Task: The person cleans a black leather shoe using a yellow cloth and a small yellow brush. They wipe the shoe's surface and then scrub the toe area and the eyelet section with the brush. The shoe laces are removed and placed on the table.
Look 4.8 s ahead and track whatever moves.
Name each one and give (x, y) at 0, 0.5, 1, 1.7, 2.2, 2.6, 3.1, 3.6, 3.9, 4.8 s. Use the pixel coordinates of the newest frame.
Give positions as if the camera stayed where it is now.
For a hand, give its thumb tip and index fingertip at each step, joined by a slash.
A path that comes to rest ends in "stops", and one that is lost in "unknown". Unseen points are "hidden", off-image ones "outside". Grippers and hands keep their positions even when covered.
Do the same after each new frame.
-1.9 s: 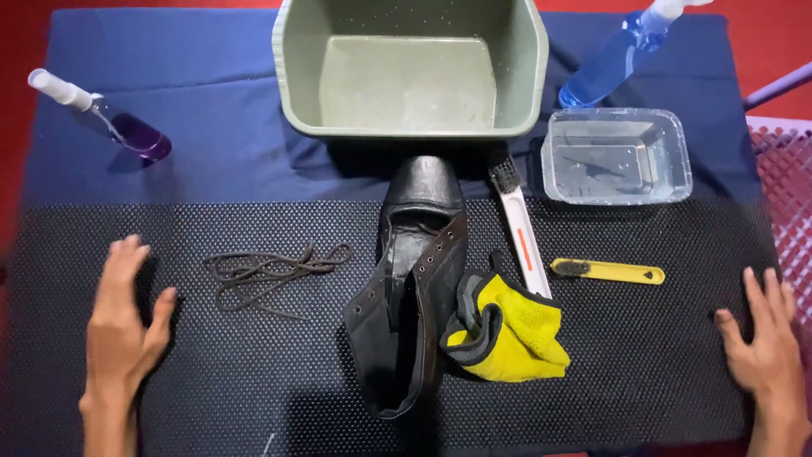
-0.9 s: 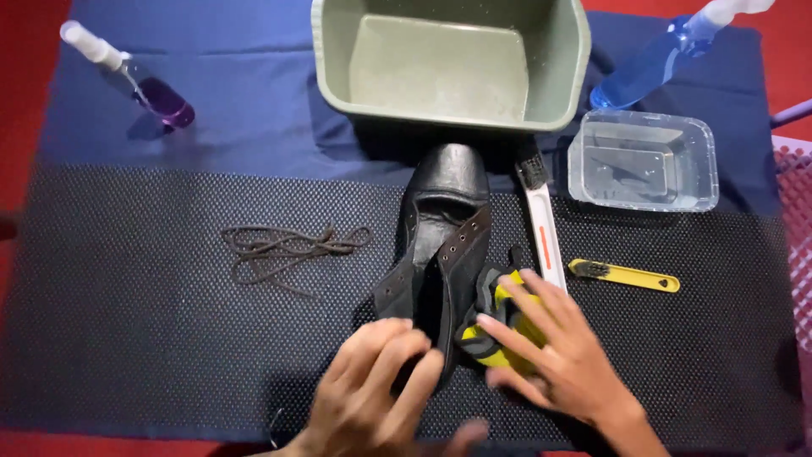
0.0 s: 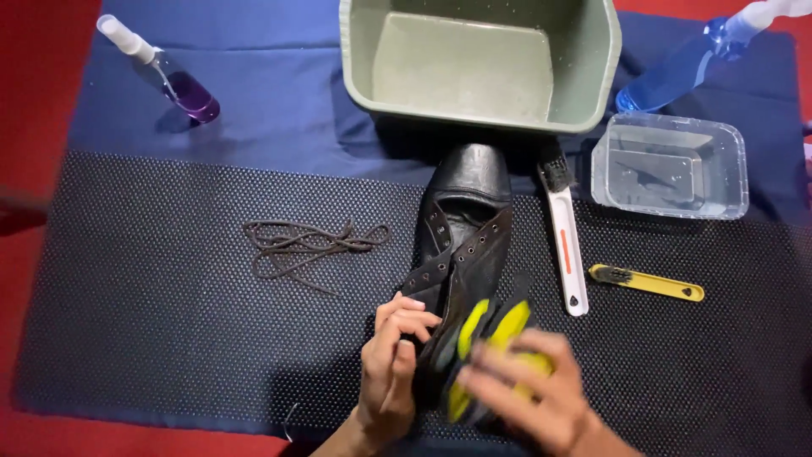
yellow and gray cloth: (492, 353) (480, 302) (471, 277) (455, 310) (478, 381) (492, 348) (516, 256) (499, 268) (527, 209) (552, 336)
left hand: (404, 344)/(429, 344) (393, 354)/(432, 356) (404, 349)/(427, 364) (417, 344)/(433, 346) (413, 342)/(428, 359) (409, 341)/(425, 359) (407, 343)/(426, 360) (408, 341)/(425, 358) (410, 343)/(426, 360) (481, 377)/(441, 347)
right hand: (493, 405)/(468, 370) (482, 348)/(463, 329) (475, 322)/(463, 296) (476, 365)/(450, 334) (479, 411)/(467, 409) (503, 378)/(481, 372) (532, 250)/(521, 237) (524, 307)/(486, 273) (549, 249)/(527, 204) (573, 352)/(541, 319)

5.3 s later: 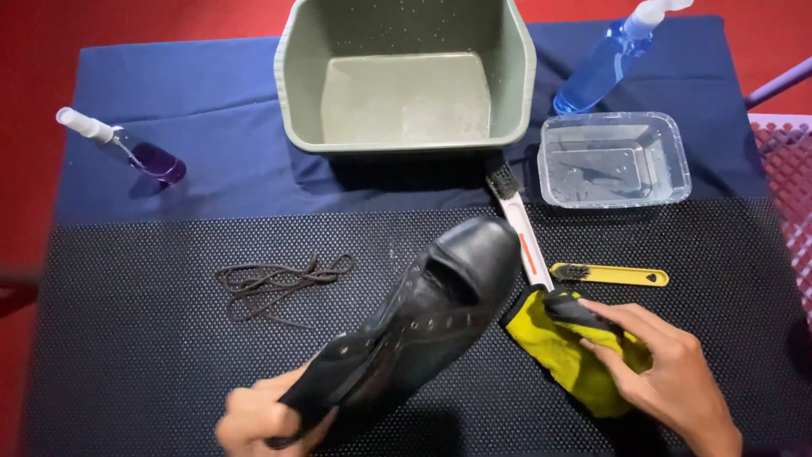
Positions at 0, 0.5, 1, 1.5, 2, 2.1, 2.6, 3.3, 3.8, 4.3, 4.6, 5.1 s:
black leather shoe: (400, 333) (367, 326) (363, 327) (367, 329) (378, 328) (379, 323) (376, 327) (376, 328) (370, 331) (363, 325) stops
white brush with black bristles: (521, 234) (521, 234) (510, 232) (500, 227) (506, 220) (506, 220) (702, 244) (634, 234) stops
small yellow brush: (610, 274) (610, 274) (610, 274) (610, 274) (610, 274) (610, 274) (610, 274) (613, 265) (605, 282) (486, 253) (470, 230) (481, 242)
left hand: (341, 403)/(295, 420) (279, 376)/(272, 352) (355, 337)/(359, 310) (363, 326)/(379, 285) (377, 326)/(379, 279) (378, 327)/(382, 274) (380, 324)/(382, 270) (364, 317)/(376, 295) (367, 313)/(381, 300) (381, 310)/(388, 311) (375, 313)/(387, 308) (373, 314)/(383, 309)
right hand: (593, 346)/(583, 305) (543, 272)/(555, 249) (553, 250)/(528, 230) (501, 244)/(495, 209) (516, 235)/(519, 235) (516, 239)/(517, 238) (704, 258)/(682, 235) (608, 289)/(610, 262) (612, 289)/(595, 265) (490, 266)/(467, 245) (490, 258)/(452, 264) (490, 276)/(456, 281)

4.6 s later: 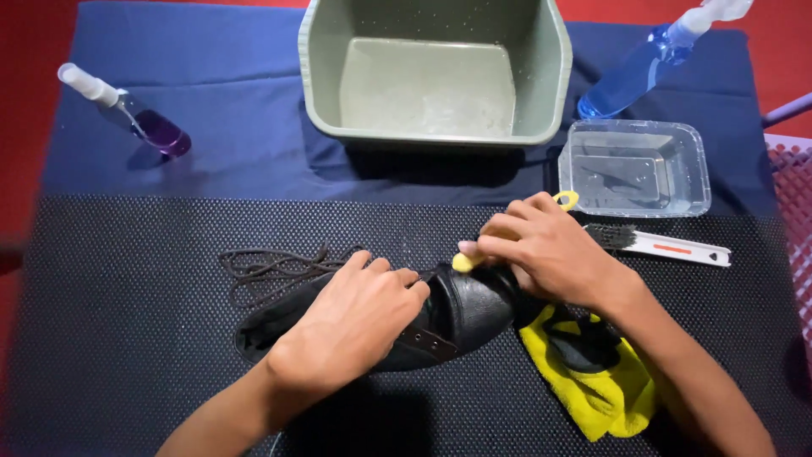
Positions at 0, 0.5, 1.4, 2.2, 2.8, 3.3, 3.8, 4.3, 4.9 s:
small yellow brush: (513, 234) (523, 247) (523, 267) (529, 326) (561, 283) (537, 285) (491, 270) (515, 255) (506, 258)
left hand: (396, 312)/(409, 307) (395, 313)/(406, 308) (398, 316)/(404, 310) (396, 376)/(399, 300) (395, 377)/(409, 279) (394, 374)/(407, 280) (396, 374)/(405, 282) (397, 374)/(410, 279) (398, 378)/(411, 278)
right hand: (519, 262)/(479, 266) (518, 280)/(484, 284) (521, 293)/(468, 292) (514, 343)/(480, 331) (527, 314)/(501, 299) (540, 297)/(489, 281) (478, 275)/(450, 267) (489, 266)/(469, 251) (487, 266)/(470, 250)

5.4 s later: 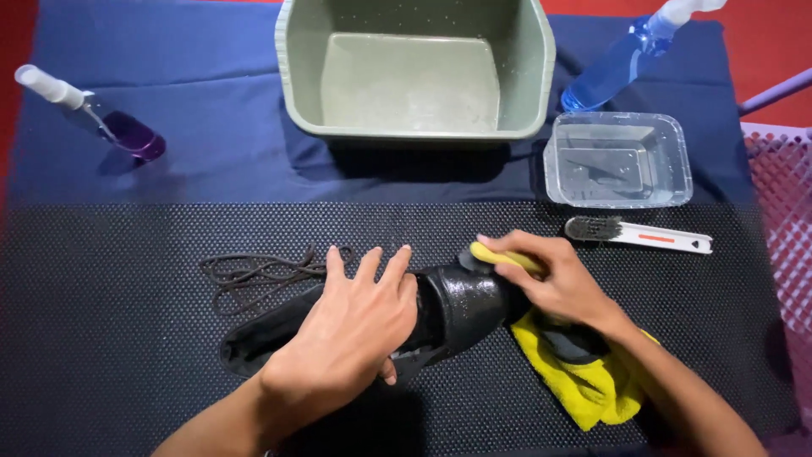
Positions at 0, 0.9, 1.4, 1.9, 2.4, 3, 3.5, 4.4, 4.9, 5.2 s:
small yellow brush: (520, 261) (555, 309) (546, 322) (533, 329) (529, 330) (553, 296) (544, 275) (493, 255) (481, 232) (486, 235)
left hand: (389, 379)/(401, 277) (388, 377)/(401, 280) (389, 380)/(402, 278) (391, 379)/(402, 282) (390, 378)/(400, 286) (392, 380)/(396, 293) stops
right hand: (496, 271)/(481, 250) (523, 334)/(506, 334) (526, 334)/(502, 346) (519, 344)/(491, 346) (504, 348)/(517, 326) (523, 320)/(490, 309) (506, 312)/(478, 305) (501, 278)/(445, 281) (463, 254)/(440, 253) (464, 250)/(446, 249)

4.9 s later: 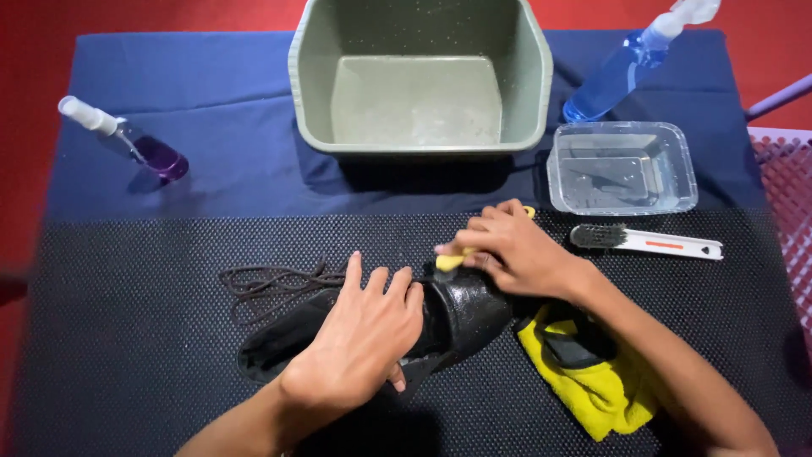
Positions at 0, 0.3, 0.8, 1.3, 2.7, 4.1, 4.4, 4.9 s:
small yellow brush: (483, 241) (488, 244) (498, 250) (539, 262) (570, 299) (544, 306) (541, 278) (502, 247)
right hand: (467, 263)/(444, 263) (467, 260)/(450, 258) (480, 259)/(458, 249) (517, 276)/(495, 260) (559, 317)/(529, 319) (511, 337)/(483, 325) (496, 317)/(479, 313) (505, 276)/(445, 280)

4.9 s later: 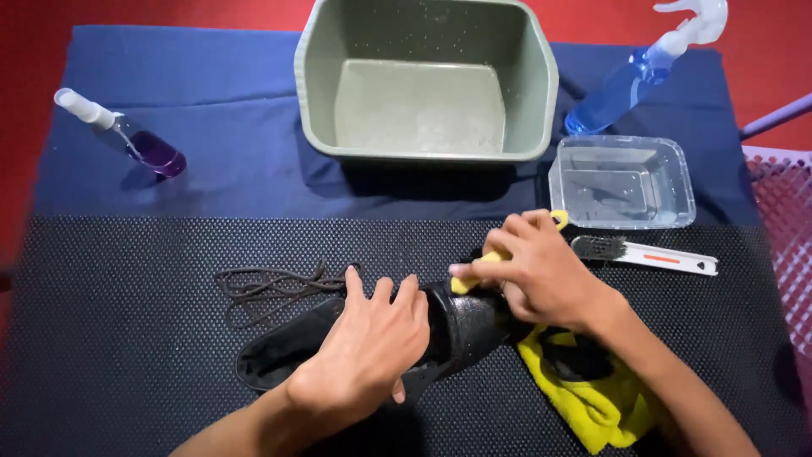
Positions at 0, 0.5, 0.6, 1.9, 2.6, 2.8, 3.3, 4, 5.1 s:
small yellow brush: (507, 254) (488, 246) (489, 243) (532, 283) (549, 323) (561, 325) (562, 329) (556, 327) (488, 258)
left hand: (400, 393)/(407, 307) (401, 393)/(409, 302) (401, 394)/(409, 302) (397, 394)/(414, 292) (397, 396)/(414, 294) (398, 394)/(416, 289) (396, 397)/(416, 288) (399, 395)/(413, 296) (401, 395)/(410, 305)
right hand: (509, 283)/(448, 286) (473, 264)/(448, 266) (469, 268)/(448, 267) (548, 299)/(493, 299) (555, 375)/(510, 346) (556, 365)/(517, 344) (535, 353)/(507, 353) (519, 355)/(513, 361) (476, 288)/(438, 300)

